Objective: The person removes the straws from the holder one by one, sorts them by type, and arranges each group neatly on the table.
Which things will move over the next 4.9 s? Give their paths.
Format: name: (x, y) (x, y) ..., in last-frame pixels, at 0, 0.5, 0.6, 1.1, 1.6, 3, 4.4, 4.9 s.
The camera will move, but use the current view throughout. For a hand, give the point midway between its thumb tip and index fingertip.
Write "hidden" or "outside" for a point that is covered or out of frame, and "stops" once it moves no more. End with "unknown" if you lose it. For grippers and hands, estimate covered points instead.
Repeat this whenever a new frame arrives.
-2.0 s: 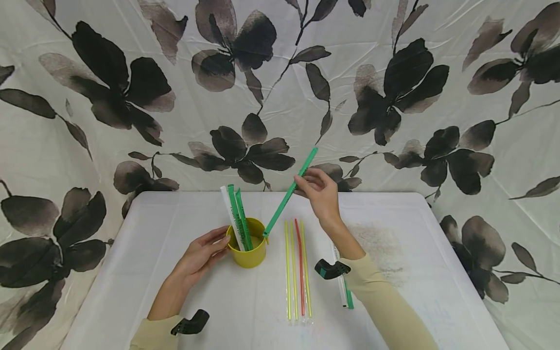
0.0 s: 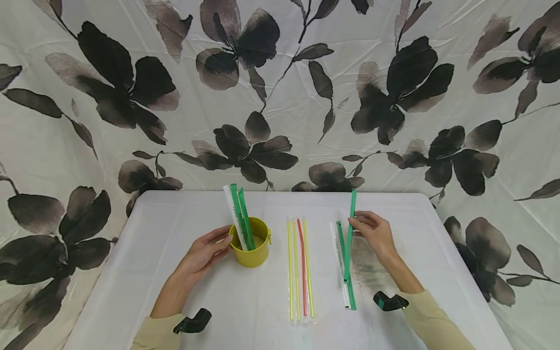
green wrapped straw: (350, 235) (355, 251) (354, 254) (355, 266) (356, 270) (351, 257) stops
right hand: (343, 215) (346, 228) (345, 231) (342, 242) (340, 245) (327, 210) (280, 192) (264, 198)

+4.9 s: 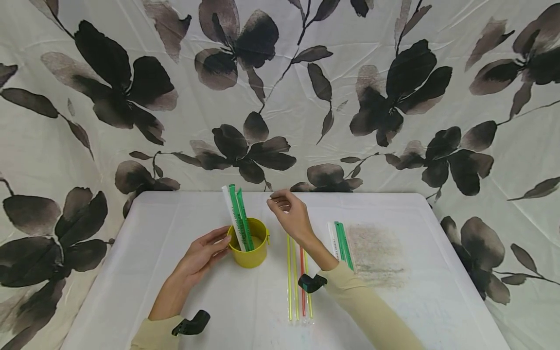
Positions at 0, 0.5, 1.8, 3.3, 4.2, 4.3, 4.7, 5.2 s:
green wrapped straw: (246, 220) (246, 220) (257, 206) (299, 207) (329, 232) (332, 236) (342, 244) (356, 259)
right hand: (262, 199) (243, 208) (250, 195) (300, 187) (329, 211) (331, 214) (340, 222) (346, 231)

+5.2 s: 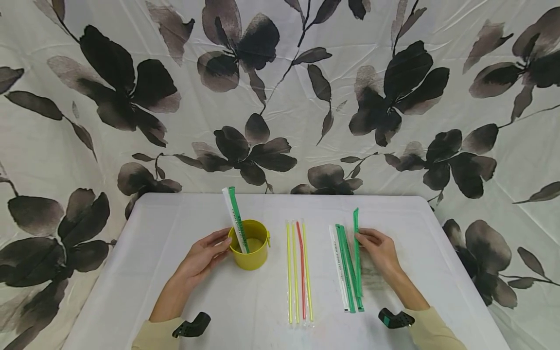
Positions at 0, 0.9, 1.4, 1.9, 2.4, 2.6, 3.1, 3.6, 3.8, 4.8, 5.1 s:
green wrapped straw: (358, 253) (349, 280) (355, 268) (345, 249) stops
right hand: (347, 230) (345, 248) (343, 244) (343, 234) (335, 221) (330, 217) (316, 206) (299, 200) (292, 199) (254, 201) (244, 205)

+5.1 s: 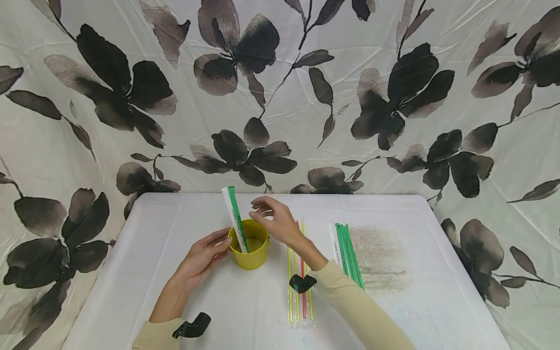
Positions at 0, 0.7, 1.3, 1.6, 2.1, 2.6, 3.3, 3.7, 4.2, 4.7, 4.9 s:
green wrapped straw: (240, 219) (237, 219) (249, 217) (256, 209) (269, 202) (287, 197) (306, 205) (319, 212) (333, 220) (343, 230) (349, 235)
right hand: (244, 208) (228, 216) (239, 209) (246, 202) (261, 193) (284, 183) (303, 190) (314, 196) (328, 204) (338, 213) (343, 216)

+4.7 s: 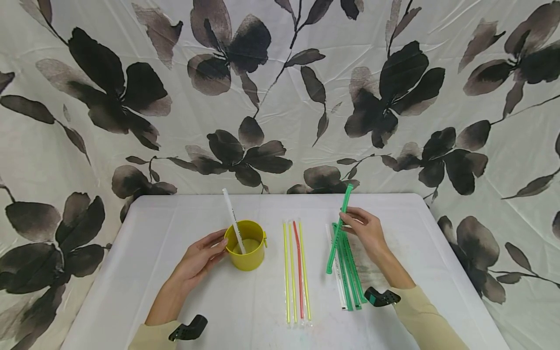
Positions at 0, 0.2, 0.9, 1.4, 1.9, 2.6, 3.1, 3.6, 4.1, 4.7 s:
green wrapped straw: (339, 229) (346, 235) (363, 254) (363, 265) (364, 266) (362, 266) (357, 263) stops
right hand: (334, 212) (339, 215) (351, 229) (349, 242) (346, 243) (348, 242) (347, 229) (339, 216) (326, 204) (301, 196)

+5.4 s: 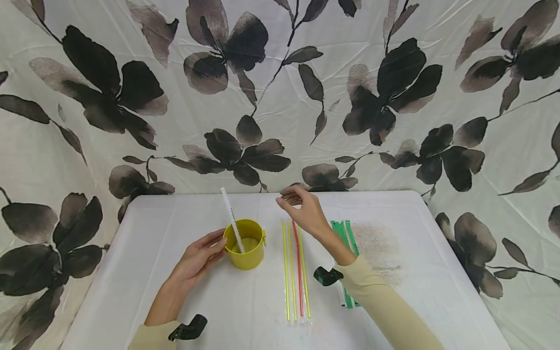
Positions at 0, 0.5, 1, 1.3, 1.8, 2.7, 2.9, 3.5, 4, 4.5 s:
white wrapped straw: (233, 220) (233, 220) (233, 220) (233, 220) (239, 217) (269, 197) (276, 194) (300, 203) (317, 213) (332, 222)
right hand: (271, 197) (249, 204) (230, 212) (225, 216) (231, 213) (264, 185) (274, 181) (295, 188) (311, 197) (325, 206)

